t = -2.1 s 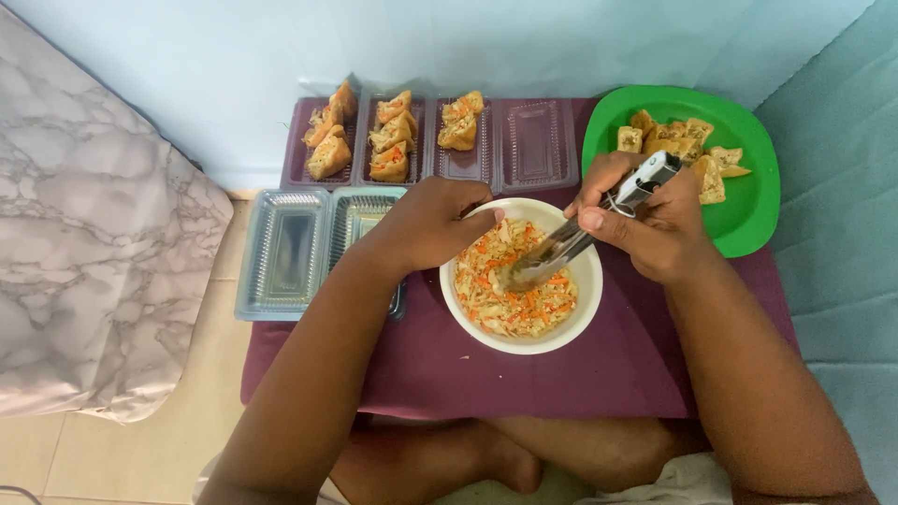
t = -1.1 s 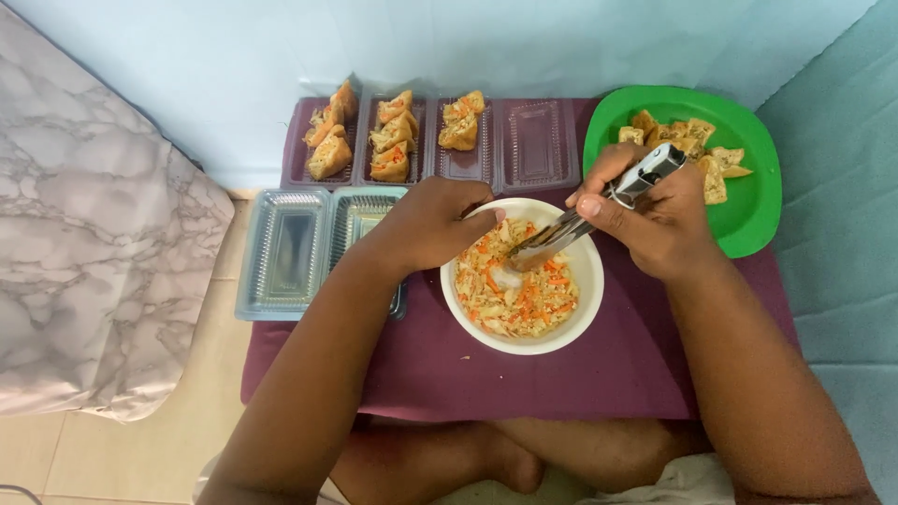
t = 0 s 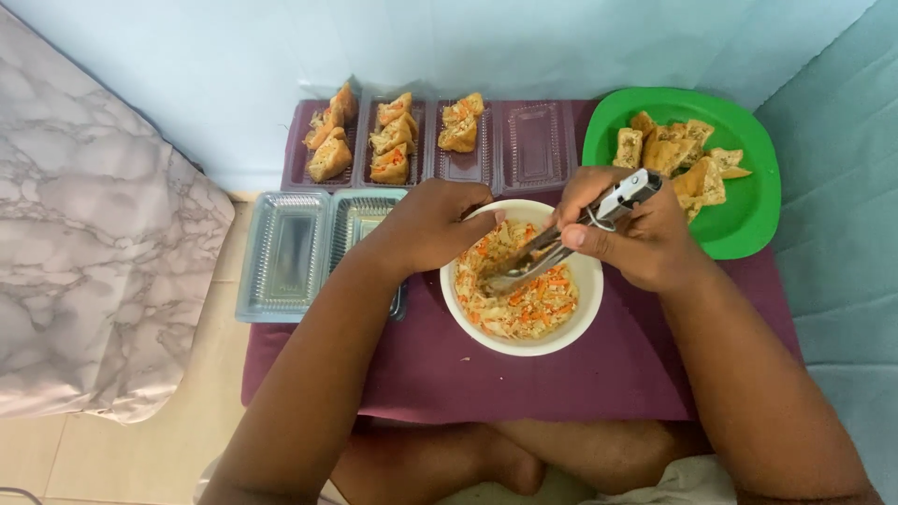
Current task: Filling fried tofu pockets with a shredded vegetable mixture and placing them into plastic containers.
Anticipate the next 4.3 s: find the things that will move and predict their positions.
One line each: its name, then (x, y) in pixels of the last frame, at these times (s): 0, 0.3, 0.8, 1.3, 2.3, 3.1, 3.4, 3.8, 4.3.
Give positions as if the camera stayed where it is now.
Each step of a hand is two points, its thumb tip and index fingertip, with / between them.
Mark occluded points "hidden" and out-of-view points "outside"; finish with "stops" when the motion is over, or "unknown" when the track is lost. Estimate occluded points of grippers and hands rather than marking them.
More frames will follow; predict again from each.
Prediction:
metal kitchen tongs: (570, 233) (578, 220) (568, 237) (589, 228) (590, 221) (589, 226) (564, 248) (604, 234) (567, 241)
right hand: (561, 224)/(573, 224) (566, 215)/(571, 217) (559, 230)/(570, 231) (570, 211)/(583, 218) (568, 207)/(573, 209) (565, 220)/(578, 218) (548, 255)/(557, 255) (577, 231)/(600, 241) (550, 241)/(564, 248)

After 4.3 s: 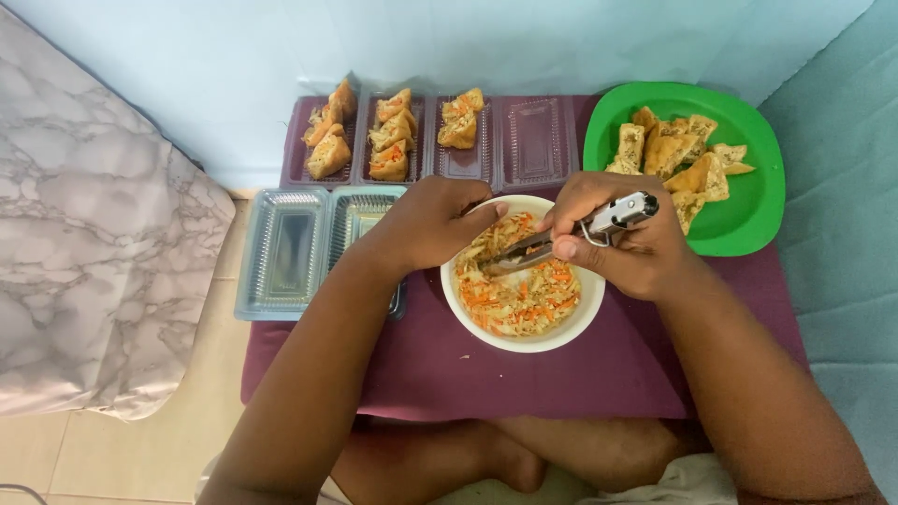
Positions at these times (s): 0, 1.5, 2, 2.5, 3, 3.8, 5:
metal kitchen tongs: (568, 236) (575, 232) (567, 239) (580, 240) (597, 225) (619, 195) (614, 197)
right hand: (551, 236)/(566, 242) (555, 225)/(570, 231) (548, 239)/(565, 239) (562, 236)/(579, 239) (580, 215)/(593, 224) (629, 175)/(626, 170) (634, 196)/(634, 186)

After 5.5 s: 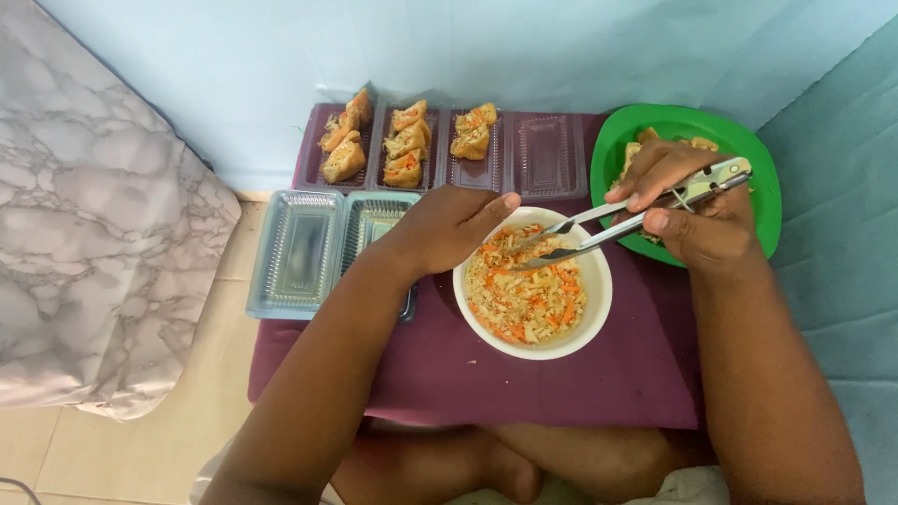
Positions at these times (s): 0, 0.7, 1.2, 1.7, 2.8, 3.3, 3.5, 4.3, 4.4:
metal kitchen tongs: (627, 215) (598, 225) (614, 219) (627, 207) (597, 236) (618, 223) (600, 240) (619, 216) (620, 218)
right hand: (646, 224)/(637, 206) (600, 229)/(598, 220) (627, 223)/(621, 204) (642, 210)/(640, 192) (604, 249)/(603, 232) (628, 230)/(623, 213) (608, 251)/(604, 235) (624, 211)/(624, 201) (624, 212)/(625, 201)

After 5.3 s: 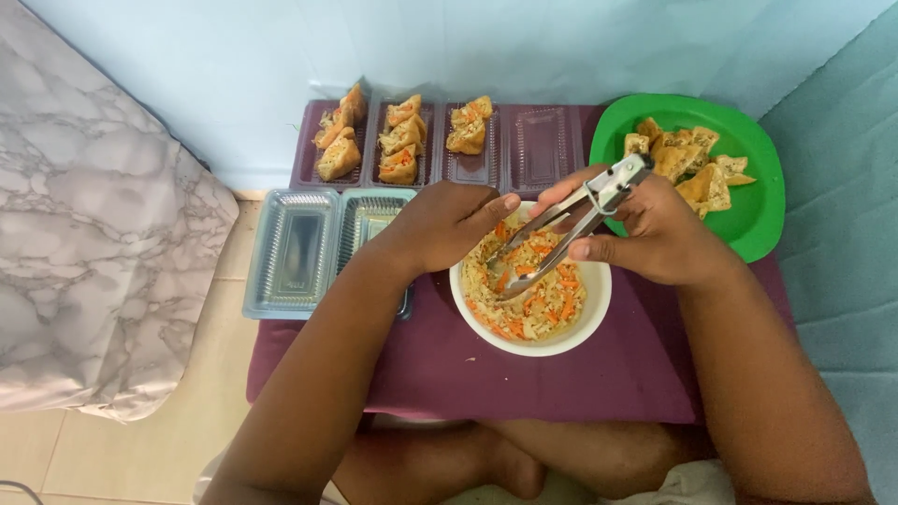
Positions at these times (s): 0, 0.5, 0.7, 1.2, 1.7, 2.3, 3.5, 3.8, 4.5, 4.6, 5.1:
metal kitchen tongs: (574, 223) (597, 195) (587, 198) (584, 198) (583, 199) (593, 195) (590, 199) (593, 198) (600, 201) (596, 204) (585, 215)
right hand: (566, 251)/(550, 195) (586, 217)/(572, 162) (580, 221)/(565, 170) (579, 218)/(564, 174) (579, 216)/(564, 175) (585, 211)/(579, 177) (590, 227)/(578, 183) (590, 226)/(580, 182) (600, 231)/(587, 184) (598, 234)/(583, 188) (589, 245)/(575, 198)

